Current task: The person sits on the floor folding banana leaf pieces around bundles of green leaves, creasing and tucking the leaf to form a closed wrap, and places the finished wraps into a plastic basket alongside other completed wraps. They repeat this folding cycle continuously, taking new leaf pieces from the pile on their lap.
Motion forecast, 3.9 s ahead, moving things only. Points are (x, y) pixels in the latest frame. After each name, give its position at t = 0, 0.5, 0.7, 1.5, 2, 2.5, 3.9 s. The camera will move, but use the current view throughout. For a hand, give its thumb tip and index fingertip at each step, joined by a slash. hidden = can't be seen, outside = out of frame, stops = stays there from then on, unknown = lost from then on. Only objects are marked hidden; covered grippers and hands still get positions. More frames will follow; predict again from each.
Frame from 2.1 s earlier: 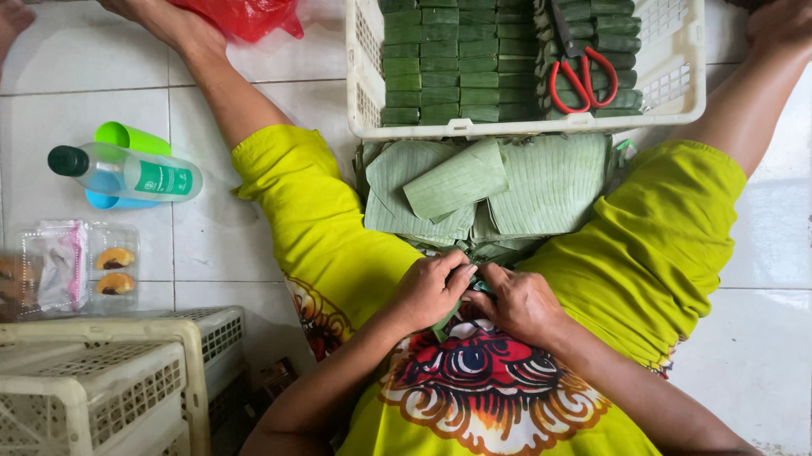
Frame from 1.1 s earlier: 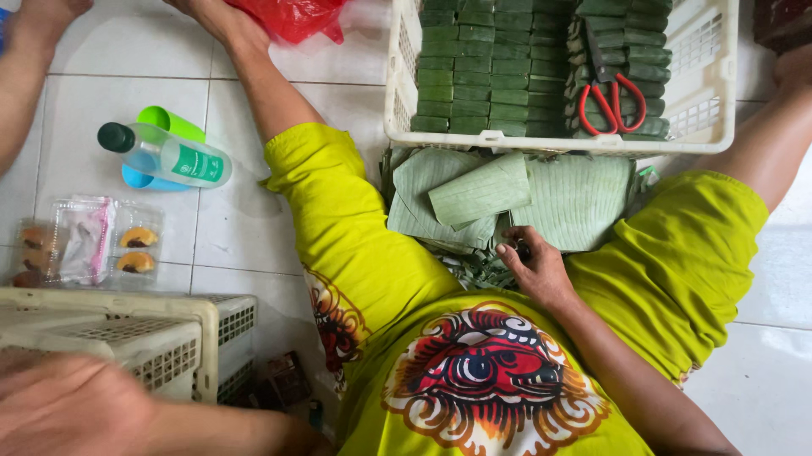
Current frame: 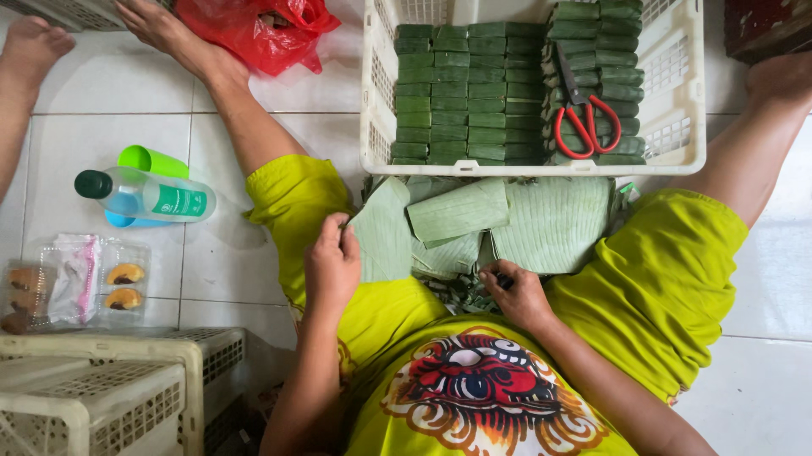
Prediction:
small green stapler: (504, 280) (490, 254) (503, 251) (502, 251) (517, 253) (557, 249) hidden
rounded banana leaf piece: (382, 233) (428, 236) (444, 232) (457, 234) (460, 235) (505, 212) (476, 240)
squarish banana leaf piece: hidden hidden (413, 281) (421, 272) (424, 254) (385, 230) (378, 224)
left hand: (352, 229)/(348, 221) (385, 258)/(382, 255) (402, 259)/(397, 253) (408, 252)/(404, 238) (410, 244)/(408, 241) (363, 235)/(351, 213) (474, 255)/(471, 261)
right hand: (480, 276)/(482, 273) (467, 250)/(464, 246) (483, 245)/(489, 242) (479, 246)/(487, 243) (496, 244)/(498, 239) (533, 240)/(535, 241) (476, 277)/(479, 245)

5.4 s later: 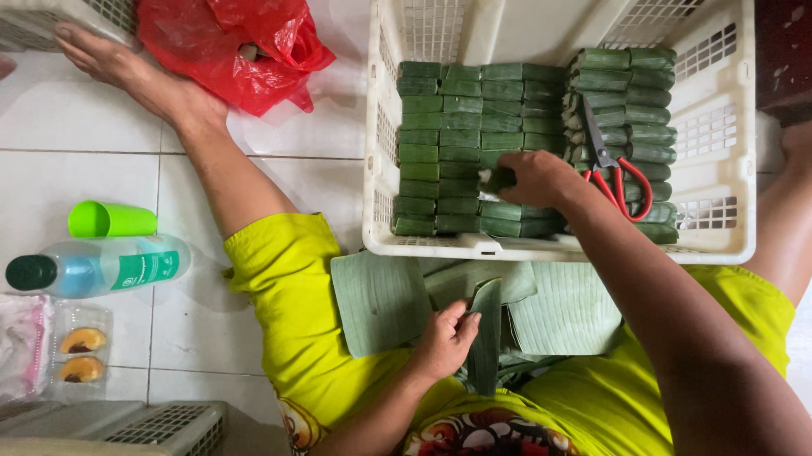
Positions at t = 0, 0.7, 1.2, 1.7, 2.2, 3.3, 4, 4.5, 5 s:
small green stapler: hidden hidden hidden hidden hidden (570, 356) (577, 346) (545, 364) (537, 360)
curled banana leaf sheet: (482, 279) (482, 279) (482, 279) (482, 279) (482, 279) (473, 310) (470, 306) (512, 380) (517, 403)
rounded banana leaf piece: (485, 333) (489, 349) (499, 332) (490, 337) (481, 354) (553, 308) (575, 291) (516, 318) hidden
small green leaf roll: (497, 180) (490, 350) (507, 362) hidden hidden hidden hidden hidden hidden
left hand: (477, 317)/(464, 328) (483, 321)/(485, 319) (488, 338)/(499, 331) (480, 326)/(469, 338) (485, 368)/(478, 349) (437, 273)/(434, 283) (522, 330)/(495, 291) (467, 340)/(483, 330) (502, 370)/(501, 335)
right hand: (501, 196)/(501, 170) (504, 340)/(504, 320) (514, 357)/(527, 353) (501, 387)/(490, 373) (496, 374)/(496, 343) (564, 317)/(565, 301) (582, 302)/(585, 285) (526, 331)/(528, 310) (502, 367)/(497, 324)

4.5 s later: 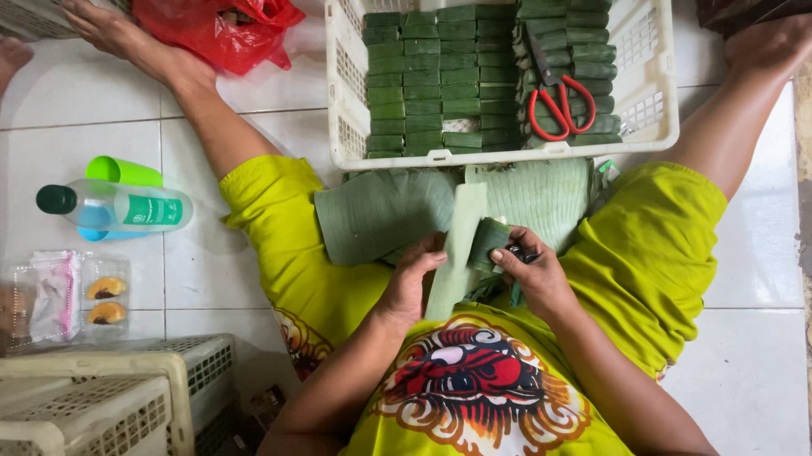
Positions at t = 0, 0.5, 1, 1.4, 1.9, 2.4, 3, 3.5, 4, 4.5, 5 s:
small green stapler: (518, 281) (504, 269) (512, 277) (508, 281) (503, 286) (499, 291) (493, 271) (492, 280) (492, 288) (491, 296) (475, 306)
curled banana leaf sheet: (457, 251) (469, 268) (449, 252) (450, 253) (457, 272) (463, 293) (460, 312) (470, 308) (470, 302) (435, 312) (409, 349)
left hand: (438, 255)/(453, 246) (470, 277)/(468, 249) (455, 262)/(451, 245) (466, 268)/(441, 220) (462, 266)/(455, 241) (457, 247)/(458, 238) (446, 260)/(446, 252) (467, 252)/(468, 250) (472, 247)/(480, 254) (454, 260)/(452, 266) (462, 284)/(450, 282)
right hand: (497, 252)/(500, 236) (472, 279)/(467, 242) (492, 266)/(484, 235) (455, 284)/(463, 242) (474, 273)/(478, 245) (470, 245)/(469, 236) (465, 271)/(468, 258) (488, 270)/(487, 262) (496, 251)/(500, 250) (473, 305)/(480, 264) (461, 318)/(476, 288)

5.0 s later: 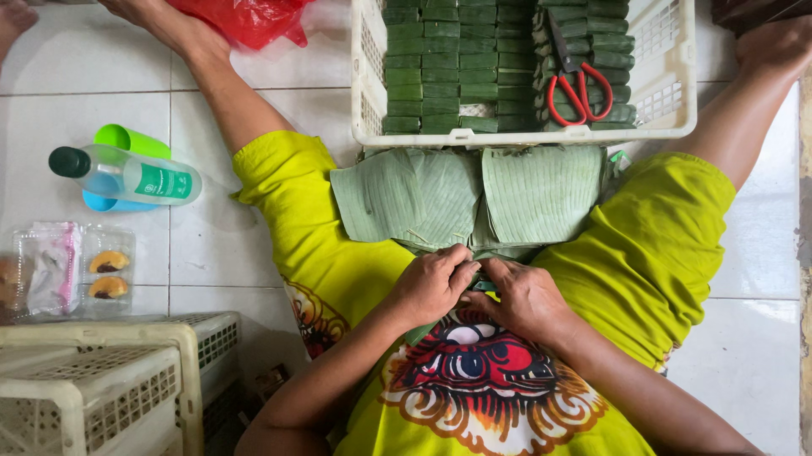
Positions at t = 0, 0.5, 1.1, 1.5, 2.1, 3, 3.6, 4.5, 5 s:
small green stapler: (486, 290) (503, 281) (524, 269) (536, 267) hidden hidden hidden (476, 294) (505, 268)
curled banana leaf sheet: (421, 329) (438, 299) (463, 231) (483, 284) (480, 305) (483, 305) (460, 293) (446, 321) (330, 241)
left hand: (475, 266)/(463, 265) (462, 251)/(459, 257) (477, 247)/(467, 224) (491, 278)/(484, 246) (471, 271)/(477, 263) (483, 273)/(474, 270) (464, 254)/(465, 263) (470, 271)/(461, 273) (303, 229)/(324, 210)
right hand: (471, 301)/(487, 272) (474, 277)/(479, 251) (506, 267)/(501, 246) (507, 257)/(504, 248) (492, 265)/(490, 260) (493, 266)/(492, 263) (481, 281)/(476, 253) (466, 302)/(487, 286) (487, 271)/(497, 247)

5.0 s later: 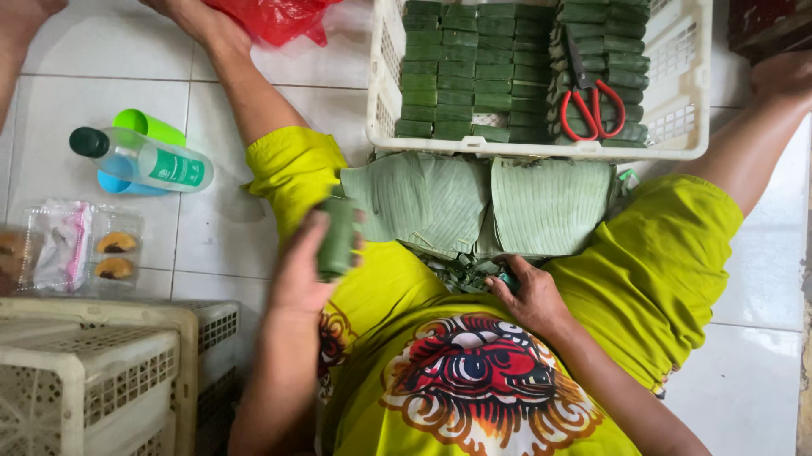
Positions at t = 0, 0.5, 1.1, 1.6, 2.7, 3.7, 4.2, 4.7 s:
small green stapler: (506, 279) (507, 264) (501, 254) hidden hidden hidden (574, 166) (547, 182)
squarish banana leaf piece: (383, 200) (383, 200) (387, 199) (468, 224) (461, 209) (471, 223) (458, 239) (465, 259)
small green leaf roll: (490, 133) (490, 133) (490, 133) (490, 133) (490, 133) (490, 133) (490, 133) (495, 160)
left hand: (310, 225)/(331, 208) (298, 222)/(295, 198) (423, 205)/(413, 199) (456, 226)/(449, 220) (459, 216)/(442, 224) (471, 228)/(464, 238) (460, 225)/(462, 228) (463, 244)/(461, 248)
right hand: (489, 280)/(500, 257) (491, 266)/(501, 251) (479, 248)/(480, 250) (472, 238)/(467, 235) (459, 261)/(456, 232) (466, 259)/(474, 225) (541, 164)/(540, 146) (501, 172)/(493, 155)

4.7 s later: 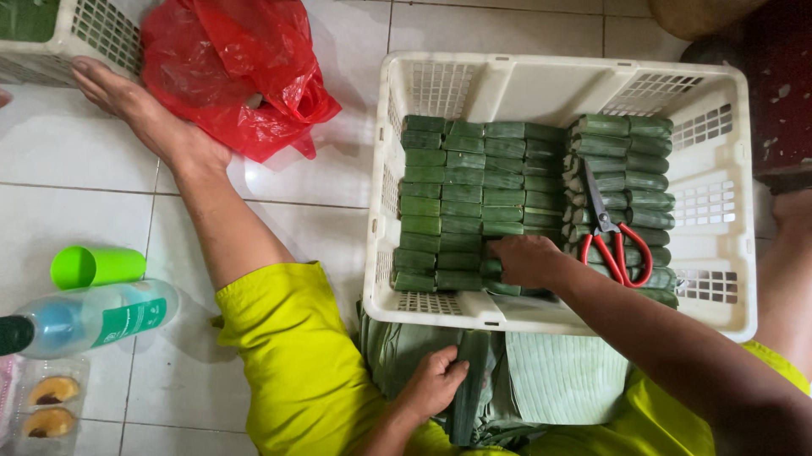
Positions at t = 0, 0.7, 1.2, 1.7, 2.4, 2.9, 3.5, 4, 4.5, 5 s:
small green stapler: (568, 330) (527, 348) (535, 378) (543, 408) (562, 395) (574, 387) (566, 401) (575, 401) (579, 404) (585, 424)
squarish banana leaf piece: (471, 384) (466, 364) (474, 383) (492, 379) (473, 412) (539, 366) (546, 341) (559, 343) (560, 344) (570, 366)
small green leaf roll: (500, 267) (494, 362) (478, 387) hidden hidden hidden hidden hidden hidden hidden
pale ribbed banana leaf sheet: (565, 376) (565, 376) (565, 376) (565, 376) (565, 376) (565, 376) (565, 376) (572, 367) (573, 373) (546, 414)
left hand: (467, 364)/(465, 366) (456, 335)/(469, 340) (470, 364)/(474, 357) (486, 396)/(494, 381) (476, 421)/(474, 410) (502, 359)/(497, 355) (511, 328)/(504, 330) (510, 325)/(504, 319) (516, 320)/(518, 322) (494, 341)/(502, 331)
right hand: (506, 277)/(496, 255) (505, 371)/(502, 336) (508, 410)/(507, 394) (508, 405)/(522, 389) (486, 431)/(487, 405) (542, 381)/(544, 360) (549, 348)/(553, 331) (567, 352)/(571, 336) (566, 354)/(571, 336) (582, 378)/(582, 354)

